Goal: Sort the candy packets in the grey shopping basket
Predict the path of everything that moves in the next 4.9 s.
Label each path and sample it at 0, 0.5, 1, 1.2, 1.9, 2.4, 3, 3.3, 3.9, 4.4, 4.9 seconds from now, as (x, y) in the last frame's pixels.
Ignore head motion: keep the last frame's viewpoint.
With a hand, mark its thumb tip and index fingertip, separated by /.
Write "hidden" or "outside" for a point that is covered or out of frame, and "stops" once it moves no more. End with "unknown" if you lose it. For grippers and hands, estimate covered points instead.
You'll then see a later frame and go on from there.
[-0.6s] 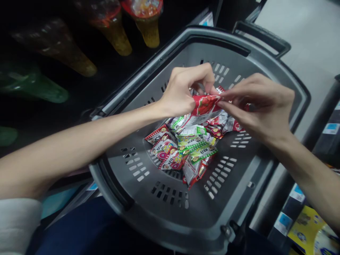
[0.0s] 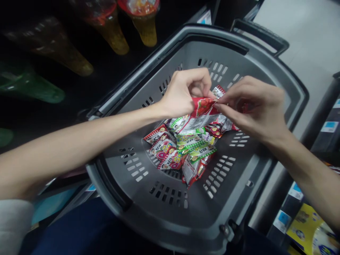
red strawberry QQ candy packet: (202, 112) (202, 113) (209, 104) (208, 108) (208, 111) (206, 116) (208, 112) (209, 110) (209, 109) (209, 110) (218, 112)
right hand: (216, 105)/(216, 105) (219, 105)/(217, 106) (222, 99)/(225, 97) (222, 100)/(222, 94) (217, 105)/(219, 101) (219, 107)/(218, 107) (220, 106)/(217, 108) (217, 107)/(220, 100) (220, 105)/(215, 100) (216, 107)/(218, 106) unknown

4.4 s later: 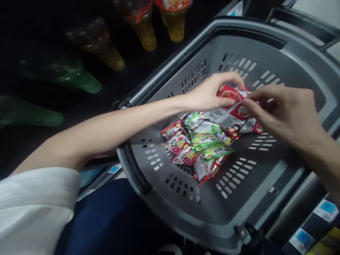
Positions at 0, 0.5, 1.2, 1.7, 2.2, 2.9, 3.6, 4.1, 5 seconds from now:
red strawberry QQ candy packet: (233, 108) (244, 111) (246, 113) (246, 113) (245, 109) (246, 111) (245, 112) (233, 117) (252, 102)
left hand: (232, 103)/(242, 93) (243, 99)/(251, 94) (254, 99)/(249, 100) (253, 99)/(249, 99) (251, 98)/(245, 98) (252, 101)/(250, 96) (247, 103)/(242, 105) (242, 119)/(236, 118) (259, 77)/(249, 82)

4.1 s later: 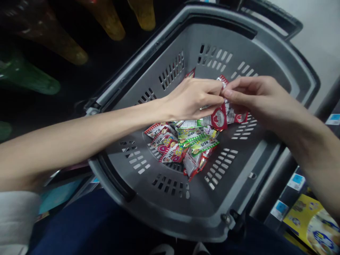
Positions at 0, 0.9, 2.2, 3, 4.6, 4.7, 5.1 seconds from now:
red strawberry QQ candy packet: (212, 110) (228, 93) hidden hidden hidden hidden hidden
left hand: (221, 111)/(216, 110) (231, 66)/(224, 73) unknown
right hand: (220, 92)/(224, 97) (232, 77)/(233, 75) unknown

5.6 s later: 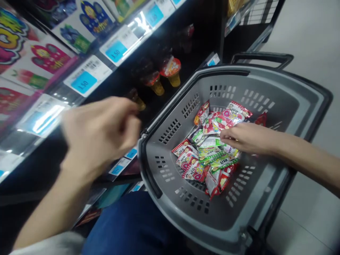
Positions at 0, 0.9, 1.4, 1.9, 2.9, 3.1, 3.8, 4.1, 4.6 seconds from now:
red and white lychee QQ candy packet: (203, 112) (203, 112) (203, 112) (203, 115) (244, 78) (228, 95) (226, 92) (232, 92) (230, 96)
red and white lychee QQ candy packet: (232, 118) (233, 119) (233, 123) (231, 131) stops
left hand: (147, 117)/(149, 118) (219, 127)/(227, 123) (224, 131)/(228, 129) (206, 106)/(210, 104) (217, 67)/(217, 70) (212, 58)/(217, 66) (217, 54)/(220, 62) (228, 72)/(224, 69) (229, 82)/(226, 81)
right hand: (224, 140)/(227, 144) (231, 149)/(232, 149) (230, 149)/(233, 150) (231, 149)/(231, 147) (232, 132)/(231, 131) (229, 119)/(219, 115) (230, 110)/(228, 106) (229, 112)/(229, 105) (225, 117)/(226, 103)

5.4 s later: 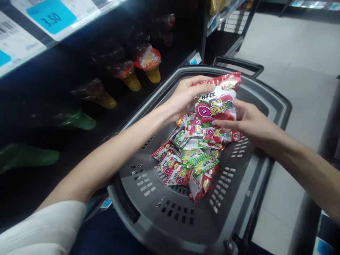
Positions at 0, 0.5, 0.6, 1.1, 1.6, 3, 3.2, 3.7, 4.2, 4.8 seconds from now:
left hand: (216, 86)/(216, 83) (220, 85)/(217, 83) (220, 86)/(218, 85) (220, 85)/(215, 91) (222, 89)/(212, 92) (218, 89)/(208, 94) (216, 80)/(213, 90) (221, 84)/(207, 96) (220, 87)/(211, 88) (217, 87)/(213, 81)

